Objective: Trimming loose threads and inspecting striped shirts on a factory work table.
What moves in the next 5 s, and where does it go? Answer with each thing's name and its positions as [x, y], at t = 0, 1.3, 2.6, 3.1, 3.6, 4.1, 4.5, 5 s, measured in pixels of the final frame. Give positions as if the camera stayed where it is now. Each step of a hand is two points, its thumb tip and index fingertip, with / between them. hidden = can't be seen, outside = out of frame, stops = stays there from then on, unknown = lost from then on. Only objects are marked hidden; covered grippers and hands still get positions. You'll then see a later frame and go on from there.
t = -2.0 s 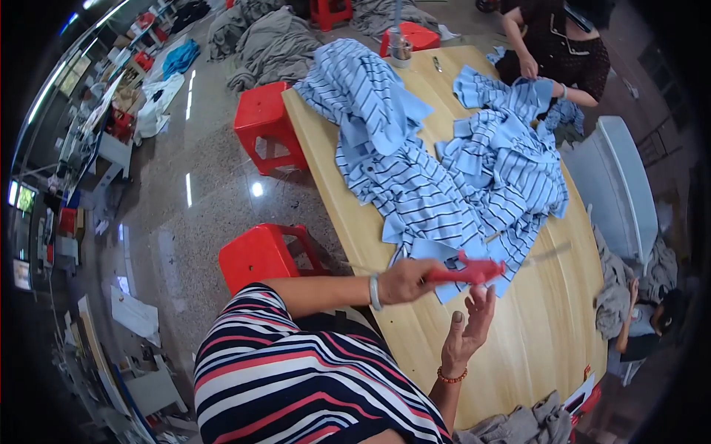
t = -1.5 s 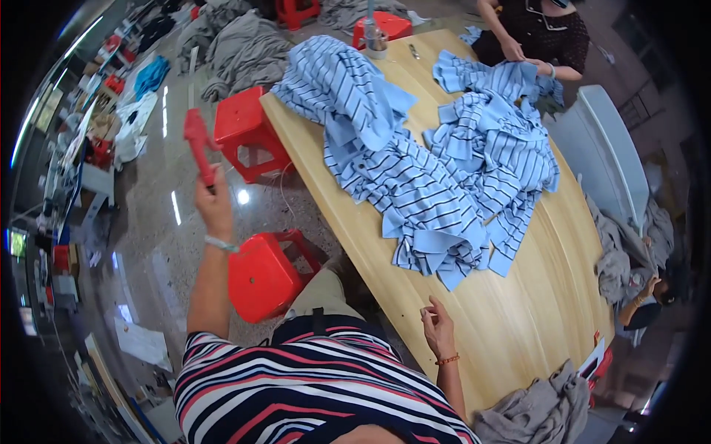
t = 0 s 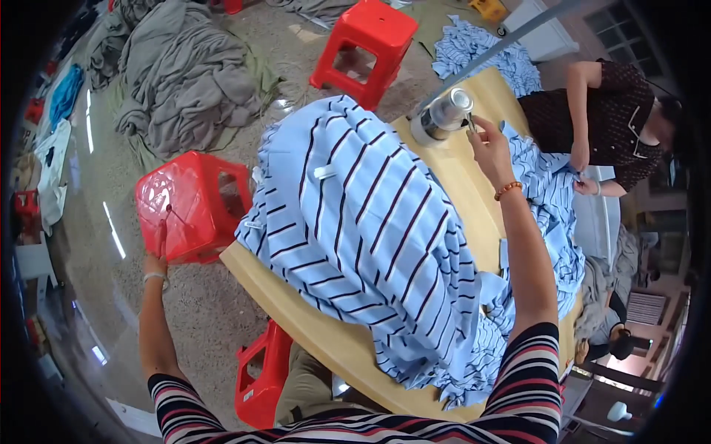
wire loop button hook: [471, 124] [551, 200] [464, 366] [459, 374] [469, 368] [458, 426] [453, 409] hidden
red plastic stool: [262, 377] [262, 377] [259, 384] [247, 388] hidden hidden hidden hidden
left hand: [162, 256]/[155, 252] [174, 249]/[154, 234] [267, 367]/[243, 351] [267, 339]/[256, 331] [279, 317]/[277, 305] [330, 379]/[335, 372] [412, 354]/[426, 344] [381, 412]/[397, 410]
right hand: [472, 130]/[475, 116] [554, 201]/[550, 199] [462, 372]/[461, 363] [460, 375]/[457, 370] [468, 373]/[468, 367] [458, 426]/[453, 420] [451, 408]/[449, 401] [437, 381]/[456, 376]

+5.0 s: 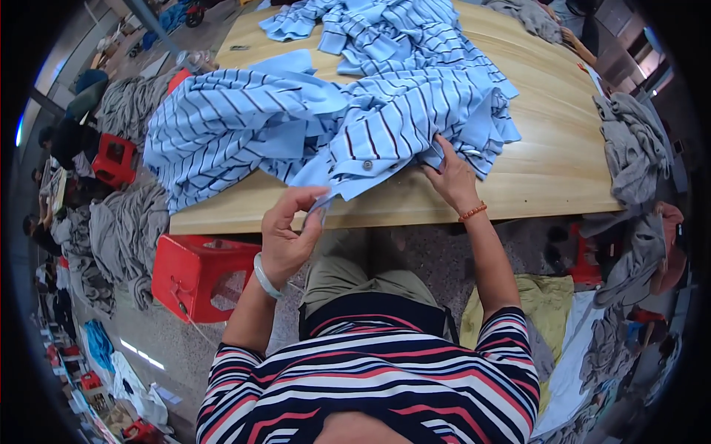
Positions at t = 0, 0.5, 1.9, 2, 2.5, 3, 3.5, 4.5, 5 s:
wire loop button hook: hidden hidden hidden [488, 160] [450, 157] [437, 149] [434, 153] [430, 159] [421, 162]
light blue striped button shirt: [405, 128] [402, 129] [415, 178] [415, 181] [424, 183] [431, 175] [426, 167] [423, 178] [418, 175]
left hand: [322, 212]/[325, 191] [336, 194]/[333, 170] [354, 169]/[348, 143] [362, 166]/[353, 140] [418, 142]/[411, 135] [415, 138]/[416, 134] [420, 142]/[423, 133] [401, 144]/[404, 142] [408, 152]/[413, 143]
right hand: [427, 166]/[436, 142] [447, 160]/[455, 143] [497, 145]/[496, 133] [485, 156]/[485, 144] [461, 166]/[461, 153] [445, 163]/[448, 154] [443, 163]/[441, 157] [440, 170]/[439, 164] [427, 172]/[428, 166]

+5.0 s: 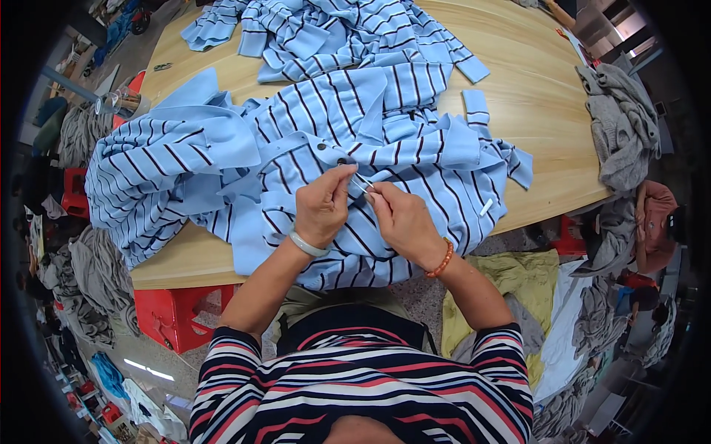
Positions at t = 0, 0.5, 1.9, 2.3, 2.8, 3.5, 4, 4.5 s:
wire loop button hook: [364, 188] [362, 191] [367, 186] [366, 187] [374, 202] [374, 201] [375, 204] [376, 206]
left hand: [346, 178]/[351, 166] [331, 176]/[335, 162] [341, 169]/[345, 179] [338, 177]/[342, 182] [347, 188]/[339, 181] stops
right hand: [372, 201]/[374, 191] [371, 202]/[368, 191] [372, 203]/[368, 192] [374, 203]/[373, 188] [381, 215]/[380, 199] [385, 218]/[384, 204] [392, 219]/[388, 205] [396, 220]/[393, 210]

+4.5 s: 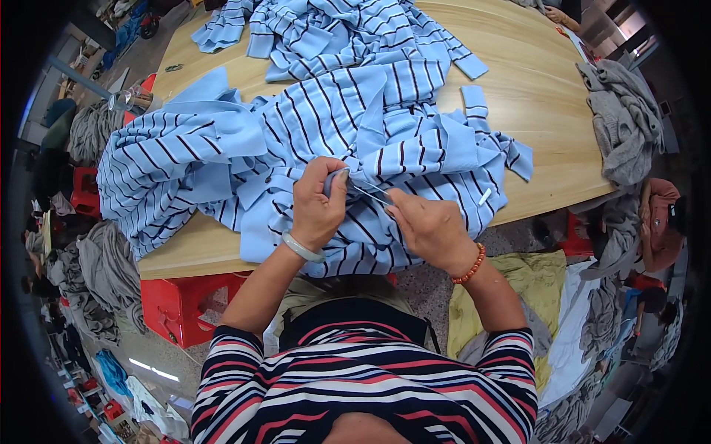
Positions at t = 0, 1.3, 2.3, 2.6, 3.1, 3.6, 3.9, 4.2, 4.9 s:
wire loop button hook: [375, 194] [369, 194] [350, 188] [350, 196] [344, 196] [344, 193] [345, 187] [355, 197] [371, 208]
left hand: [345, 172]/[344, 170] [347, 190]/[353, 182] [328, 175]/[328, 169] [333, 194]/[336, 188] [322, 190]/[321, 183] [319, 179]/[318, 176] [322, 177]/[320, 175] [330, 187]/[327, 183] [347, 213]/[346, 207]
right hand: [396, 208]/[392, 198] [368, 206]/[369, 187] [356, 201]/[359, 185] [353, 207]/[354, 192] [351, 210]/[352, 194] [352, 210]/[353, 195] [358, 194]/[358, 189] [368, 203]/[366, 203] [391, 210]/[393, 207]

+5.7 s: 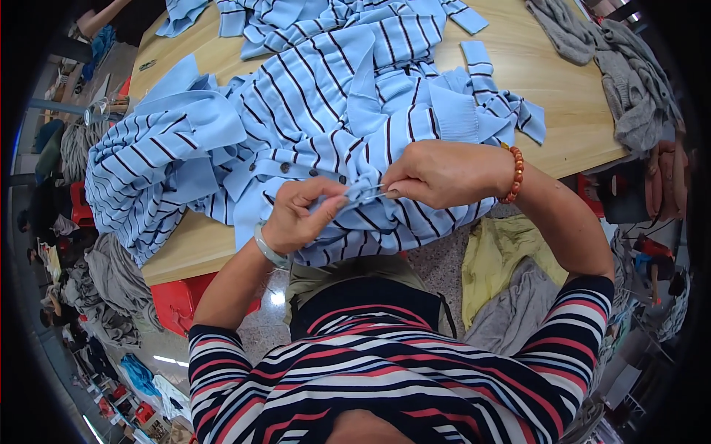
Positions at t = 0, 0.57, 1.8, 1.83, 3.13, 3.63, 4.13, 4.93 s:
wire loop button hook: [375, 192] [368, 198] [376, 199] [375, 200] [371, 176] [407, 155] [378, 177] [402, 165]
light blue striped button shirt: [372, 178] [371, 180] [377, 179] [378, 179] [379, 169] [361, 166] [364, 169] [356, 180]
left hand: [343, 204]/[347, 196] [341, 183]/[343, 185] [358, 198]/[356, 194] [358, 198]/[356, 194] [348, 164]/[344, 165] [321, 153]/[320, 157] [328, 165]/[327, 159] [334, 202]/[331, 193]
right hand: [397, 200]/[401, 199] [385, 208]/[385, 212] [390, 213]/[393, 206] [390, 213]/[393, 206] [382, 192]/[388, 191] [414, 172]/[408, 170] [377, 192]/[386, 175] [397, 178]/[395, 159]

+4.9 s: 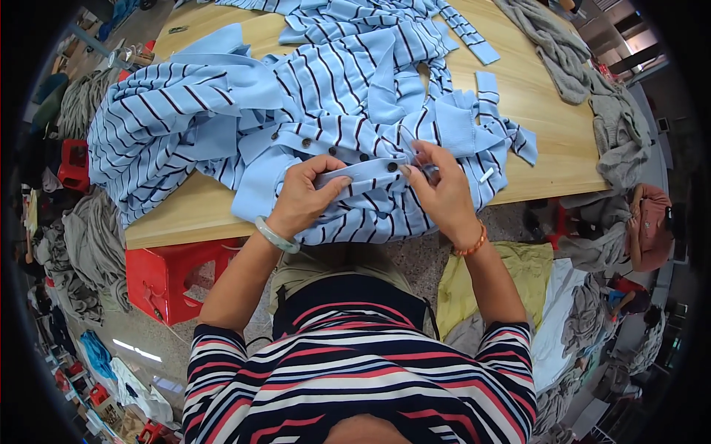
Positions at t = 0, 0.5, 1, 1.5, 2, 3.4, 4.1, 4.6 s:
wire loop button hook: [416, 159] [375, 189] [370, 191] [370, 197] [386, 193] [383, 195] [373, 194] [366, 187]
left hand: [348, 183]/[346, 176] [351, 185]/[358, 176] [345, 183]/[348, 162] [355, 177]/[365, 168] [346, 170]/[360, 172] [351, 174]/[356, 178] [355, 186]/[360, 175] [346, 173]/[350, 167]
right hand: [410, 170]/[410, 153] [387, 203]/[388, 189] [377, 203]/[376, 183] [380, 207]/[377, 164] [394, 202]/[390, 168] [388, 205]/[385, 175] [380, 206]/[383, 174] [374, 200]/[380, 184]

